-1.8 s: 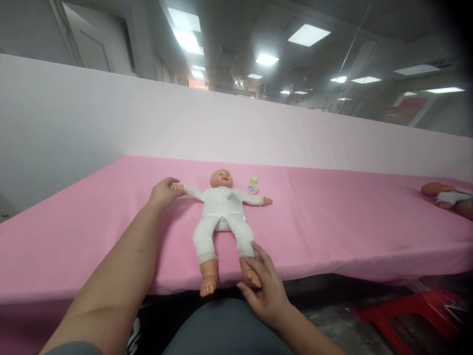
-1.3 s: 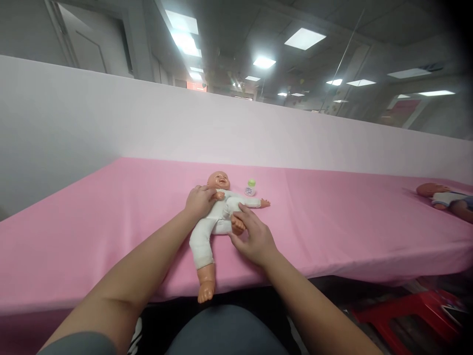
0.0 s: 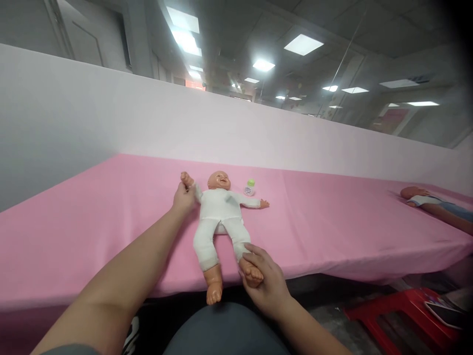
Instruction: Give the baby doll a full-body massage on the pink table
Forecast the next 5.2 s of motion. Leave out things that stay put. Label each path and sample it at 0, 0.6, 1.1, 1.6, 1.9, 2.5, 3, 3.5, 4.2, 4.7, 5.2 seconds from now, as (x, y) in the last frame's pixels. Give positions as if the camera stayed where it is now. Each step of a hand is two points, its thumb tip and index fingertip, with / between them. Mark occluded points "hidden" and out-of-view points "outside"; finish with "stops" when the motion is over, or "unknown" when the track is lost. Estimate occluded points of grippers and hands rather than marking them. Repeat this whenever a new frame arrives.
left hand: (195, 184)/(192, 181) (217, 201)/(219, 191) (205, 187)/(202, 188) (183, 179)/(188, 187) (202, 185)/(198, 183) (214, 201)/(217, 190) unknown
right hand: (247, 271)/(243, 255) (231, 215)/(230, 203) (236, 236)/(236, 221) (244, 279)/(237, 262) (244, 264)/(242, 246) (228, 219)/(226, 206) (240, 255)/(238, 239) (244, 283)/(238, 266) (236, 221)/(233, 209) (245, 252)/(244, 235) (242, 284)/(235, 268)

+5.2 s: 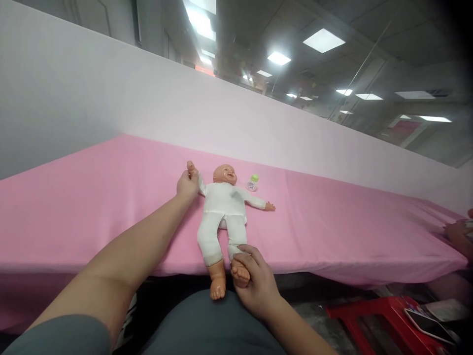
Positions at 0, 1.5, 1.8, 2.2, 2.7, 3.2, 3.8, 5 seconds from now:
left hand: (198, 170)/(196, 173) (188, 168)/(197, 178) (202, 171)/(204, 177) (225, 194)/(226, 184) (222, 194)/(225, 181) (197, 170)/(196, 177) (219, 190)/(219, 181) (185, 175)/(179, 173)
right hand: (238, 273)/(234, 257) (240, 273)/(237, 260) (240, 269)/(238, 257) (243, 234)/(242, 220) (235, 213)/(235, 202) (246, 264)/(244, 246) (242, 252)/(239, 234) (246, 284)/(240, 262)

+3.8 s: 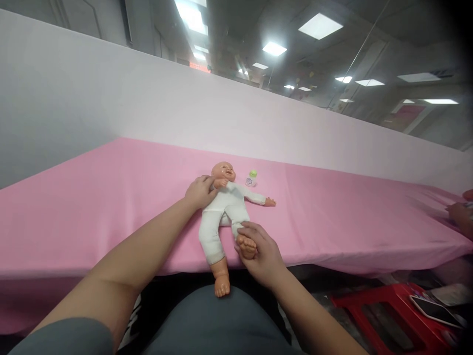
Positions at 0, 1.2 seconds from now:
left hand: (216, 188)/(217, 179) (182, 175)/(176, 174)
right hand: (241, 249)/(237, 231) (247, 280)/(239, 258)

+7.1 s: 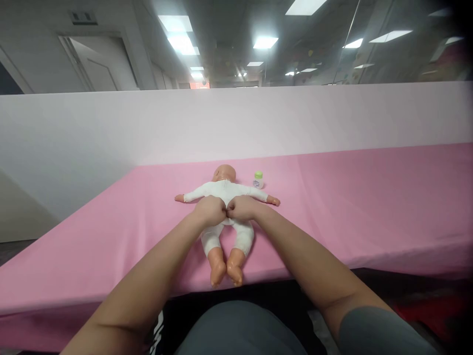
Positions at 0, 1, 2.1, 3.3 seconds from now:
right hand: (228, 214)/(230, 216) (230, 209)/(233, 209) (229, 205)/(232, 209) (230, 202)/(228, 198)

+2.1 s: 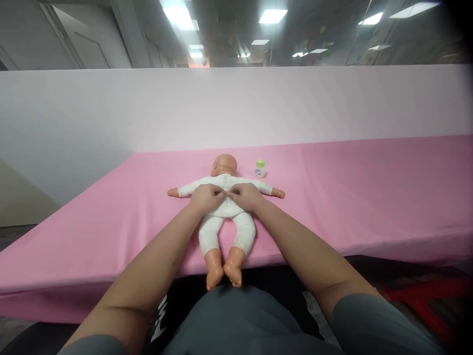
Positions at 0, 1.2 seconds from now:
left hand: (223, 192)/(221, 199) (225, 195)/(225, 186)
right hand: (228, 193)/(232, 197) (230, 190)/(228, 186)

